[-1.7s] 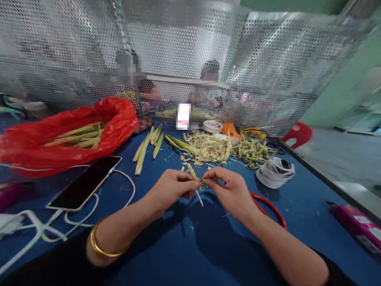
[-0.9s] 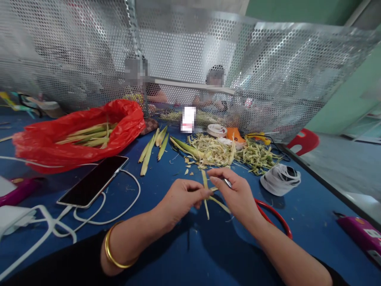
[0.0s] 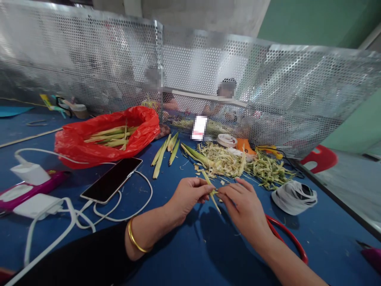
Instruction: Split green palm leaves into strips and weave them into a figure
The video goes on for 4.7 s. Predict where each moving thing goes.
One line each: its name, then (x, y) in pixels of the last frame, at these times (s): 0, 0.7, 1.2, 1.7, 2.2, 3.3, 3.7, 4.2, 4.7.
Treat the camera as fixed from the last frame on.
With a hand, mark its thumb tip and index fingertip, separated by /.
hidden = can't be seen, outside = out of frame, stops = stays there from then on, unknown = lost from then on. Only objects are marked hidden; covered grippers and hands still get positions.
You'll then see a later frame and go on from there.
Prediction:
long narrow palm leaf: (171, 143) (173, 132) (173, 126) (184, 144) (213, 193) hidden hidden (166, 160) (166, 160)
broad green palm leaf: (174, 153) (174, 153) (174, 153) (174, 153) (174, 153) (184, 144) (188, 141) (205, 167) (208, 173)
right hand: (222, 192)/(219, 194) (214, 193)/(211, 193) (211, 194)/(210, 196) (222, 181)/(216, 178) (214, 177)/(214, 181) (211, 184)/(214, 190) (214, 182)/(215, 187) (211, 180)/(214, 173) (222, 175)/(216, 177)

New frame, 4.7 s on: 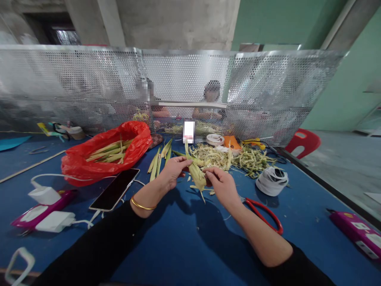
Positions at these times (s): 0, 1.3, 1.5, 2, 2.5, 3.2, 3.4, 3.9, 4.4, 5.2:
broad green palm leaf: (196, 172) (195, 171) (181, 160) (169, 163) stops
pale yellow-green palm leaf: hidden hidden hidden hidden (125, 147) (199, 180) (201, 178) (207, 179) (205, 176) (173, 170)
left hand: (195, 160)/(191, 163) (192, 160)/(192, 164) (180, 152)/(180, 155) unknown
right hand: (206, 172)/(203, 174) (207, 174)/(207, 181) (227, 163)/(224, 165) (214, 172)/(215, 169) (211, 173)/(212, 172) (210, 171)/(209, 178) (214, 168)/(214, 175) (220, 166)/(218, 169) (215, 170)/(213, 175) (199, 195)/(193, 191)

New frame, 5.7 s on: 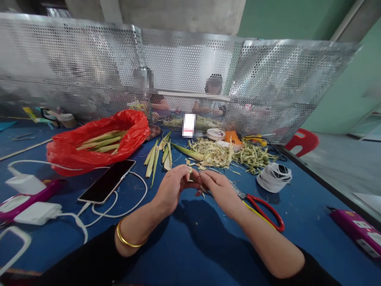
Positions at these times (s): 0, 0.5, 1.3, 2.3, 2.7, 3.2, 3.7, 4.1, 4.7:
pale yellow-green palm leaf: (190, 172) (197, 177) (192, 175) (189, 170) (186, 167) (196, 173) (207, 159) (208, 162) (211, 161)
red and yellow handled scissors: (252, 203) (252, 203) (252, 203) (252, 203) (252, 203) (245, 199) (265, 183) (257, 169) (259, 169)
left hand: (191, 170)/(187, 181) (194, 172)/(196, 179) (197, 173)/(197, 178) (178, 156)/(176, 164) (185, 163)/(186, 165) (203, 164)/(201, 168) (216, 152)/(213, 157) (223, 155)/(219, 159) (230, 157)/(226, 161)
right hand: (199, 175)/(194, 182) (203, 176)/(202, 184) (205, 182)/(203, 187) (209, 180)/(204, 186) (201, 185)/(198, 194) (258, 212)/(246, 195) (251, 191)/(246, 177) (235, 176)/(235, 167) (238, 174)/(236, 170)

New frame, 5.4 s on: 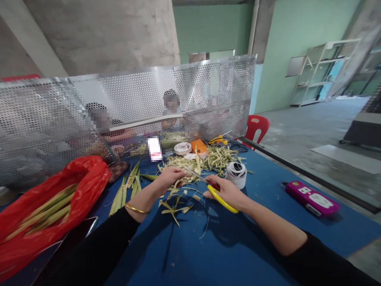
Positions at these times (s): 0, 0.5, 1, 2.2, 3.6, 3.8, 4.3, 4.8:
pale yellow-green palm leaf: (176, 185) (178, 185) (192, 187) (175, 207) (192, 188) (193, 188) (173, 202) (167, 211)
red and yellow handled scissors: (211, 188) (214, 187) (220, 178) (199, 213) (218, 190) (218, 190) (212, 197) (190, 234)
left hand: (189, 174)/(189, 178) (193, 175)/(193, 179) (195, 170)/(192, 175) (188, 212)/(188, 209) (191, 173)/(192, 180) (192, 172)/(192, 180) (175, 198)/(177, 199) (167, 216)/(173, 212)
right hand: (204, 194)/(205, 184) (206, 191)/(207, 185) (208, 183)/(209, 174) (209, 213)/(194, 200) (205, 190)/(209, 193) (206, 188)/(211, 194) (215, 195)/(216, 187) (167, 210)/(176, 210)

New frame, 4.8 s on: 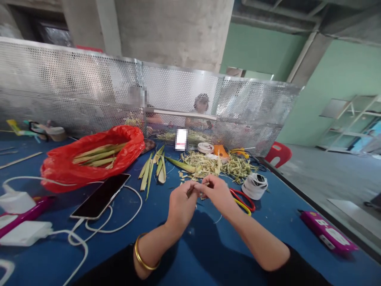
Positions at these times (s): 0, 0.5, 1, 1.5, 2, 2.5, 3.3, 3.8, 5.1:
pale yellow-green palm leaf: (197, 186) (199, 190) (203, 184) (205, 186) (211, 191) (212, 195) (197, 187) (205, 195) (200, 193)
left hand: (198, 189)/(201, 188) (197, 191)/(200, 197) (202, 189)/(200, 196) (206, 195)/(205, 198) (215, 205)/(212, 213) (211, 199)/(218, 198) (200, 186)/(200, 188) (209, 197)/(212, 201) (204, 194)/(207, 200)
right hand: (198, 185)/(204, 188) (201, 186)/(204, 185) (205, 184)/(204, 185) (206, 183)/(209, 189) (211, 177)/(213, 186) (201, 192)/(206, 199) (199, 196)/(195, 198) (206, 187)/(203, 190) (200, 189)/(201, 191)

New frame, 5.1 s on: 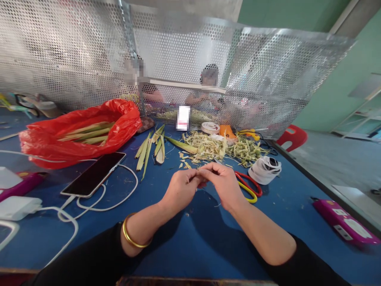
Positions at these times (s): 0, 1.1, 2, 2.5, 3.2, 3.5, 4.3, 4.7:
pale yellow-green palm leaf: (198, 176) (202, 170) (212, 173) (211, 162) (193, 161) (197, 161) (201, 168) (200, 166)
left hand: (203, 177)/(207, 184) (200, 165)/(204, 171) (215, 188)/(216, 194) (200, 163)/(200, 188) (201, 166)/(201, 176) (204, 171)/(201, 177) (208, 178)/(205, 176) (204, 173)/(201, 173)
right hand: (199, 171)/(200, 173) (203, 170)/(198, 166) (214, 161)/(216, 162) (222, 159)/(219, 159) (204, 178)/(198, 181) (205, 177)/(200, 182) (204, 177)/(207, 169) (203, 175)/(205, 169)

